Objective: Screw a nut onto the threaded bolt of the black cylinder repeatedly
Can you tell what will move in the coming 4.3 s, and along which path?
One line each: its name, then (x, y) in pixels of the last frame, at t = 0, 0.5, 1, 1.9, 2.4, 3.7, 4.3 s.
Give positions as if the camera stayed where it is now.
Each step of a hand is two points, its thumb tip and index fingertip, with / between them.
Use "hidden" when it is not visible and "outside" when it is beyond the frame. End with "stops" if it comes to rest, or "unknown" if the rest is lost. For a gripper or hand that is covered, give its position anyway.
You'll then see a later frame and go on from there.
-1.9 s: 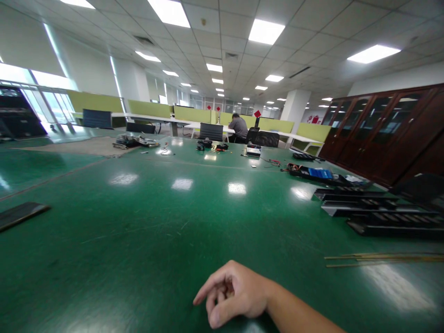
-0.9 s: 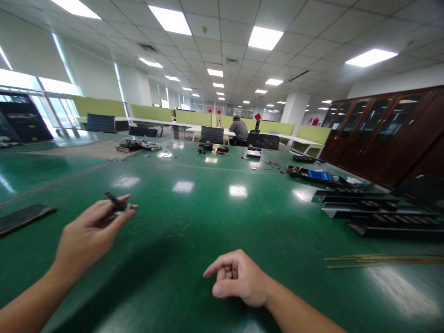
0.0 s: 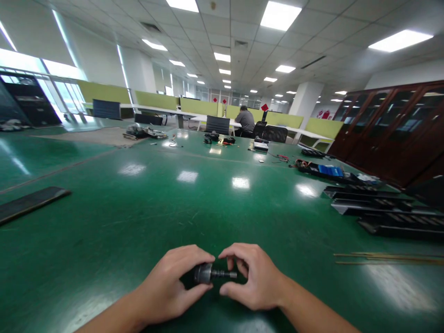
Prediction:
black cylinder with threaded bolt and nut: (210, 273) (213, 279) (215, 285) (214, 285) (213, 284) (210, 276) (209, 273)
left hand: (206, 280)/(216, 261) (209, 287)/(217, 274) (210, 292)/(217, 281) (208, 293)/(214, 284) (208, 290)/(214, 281) (205, 283)/(212, 275) (203, 280)/(211, 269)
right hand: (222, 298)/(220, 262) (224, 296)/(219, 278) (223, 294)/(222, 285) (227, 293)/(226, 288) (229, 293)/(227, 288) (234, 288)/(232, 283) (235, 283)/(233, 279)

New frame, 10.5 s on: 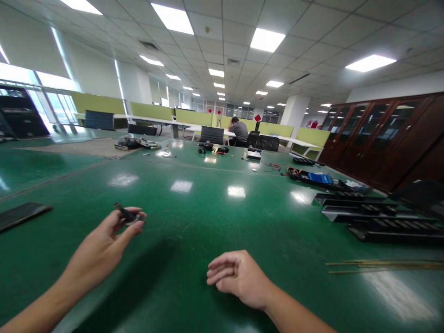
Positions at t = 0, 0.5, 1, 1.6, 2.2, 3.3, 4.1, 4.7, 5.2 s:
black cylinder with threaded bolt and nut: (128, 216) (199, 303) (201, 304) (203, 317) (202, 314) (200, 297) (199, 290) (197, 286) (196, 283)
left hand: (151, 226)/(152, 213) (197, 307)/(211, 289) (197, 313)/(201, 301) (195, 324)/(202, 314) (195, 324)/(200, 312) (194, 303)/(200, 295) (193, 296)/(199, 288) (192, 291)/(198, 283) (192, 288)/(197, 279)
right hand: (216, 288)/(210, 268) (233, 261)/(222, 261) (213, 314)/(209, 304) (213, 329)/(213, 319) (215, 324)/(214, 317) (216, 305)/(215, 298) (218, 298)/(218, 293) (220, 294)/(219, 289) (220, 292)/(220, 288)

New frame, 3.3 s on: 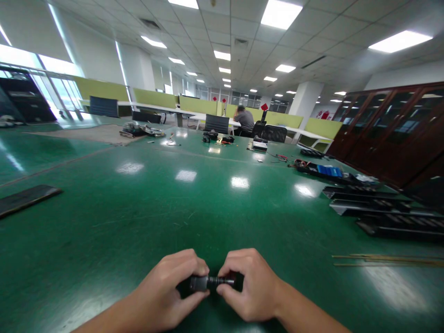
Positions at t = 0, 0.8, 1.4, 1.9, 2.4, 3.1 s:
black cylinder with threaded bolt and nut: (206, 282) (205, 276) (203, 272) (202, 269) stops
left hand: (200, 288)/(206, 281) (199, 281)/(205, 274) (198, 277)/(204, 270) (198, 274)/(203, 266) (197, 273)/(202, 264) (196, 271)/(201, 261)
right hand: (222, 290)/(221, 285) (224, 284)/(224, 280) (226, 281)/(224, 276) (226, 279)/(226, 275) stops

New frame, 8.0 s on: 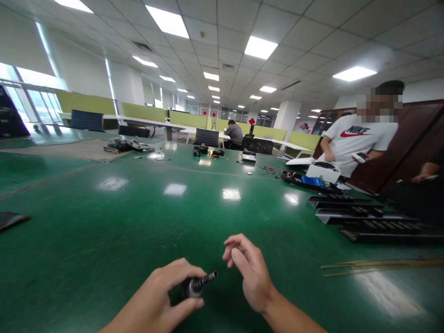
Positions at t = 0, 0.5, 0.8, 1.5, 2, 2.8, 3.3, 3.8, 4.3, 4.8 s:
left hand: (199, 296)/(206, 275) (189, 287)/(196, 269) (191, 302)/(199, 283) (194, 302)/(198, 281) (192, 298)/(198, 279) (191, 296)/(197, 277) (190, 294)/(196, 276) (189, 291)/(195, 273) (189, 289)/(193, 272) (187, 288)/(192, 271)
right hand: (233, 247)/(225, 245) (205, 299)/(206, 267) (204, 306)/(202, 285) (205, 298)/(203, 296) (208, 296)/(205, 293) (209, 295)/(207, 292) (210, 293)/(209, 291) (213, 290)/(210, 289) (215, 287)/(213, 287) (213, 284)/(213, 285)

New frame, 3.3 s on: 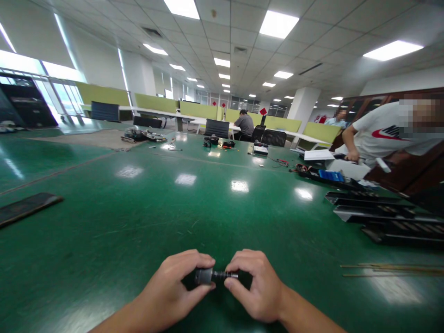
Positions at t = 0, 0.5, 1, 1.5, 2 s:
left hand: (208, 283)/(214, 266) (207, 279)/(214, 264) (207, 278)/(211, 262) (205, 277)/(210, 261) (205, 273)/(210, 257)
right hand: (229, 284)/(227, 282) (231, 281)/(229, 280) (233, 279)/(231, 279) (231, 275)/(232, 277) (235, 272)/(235, 274)

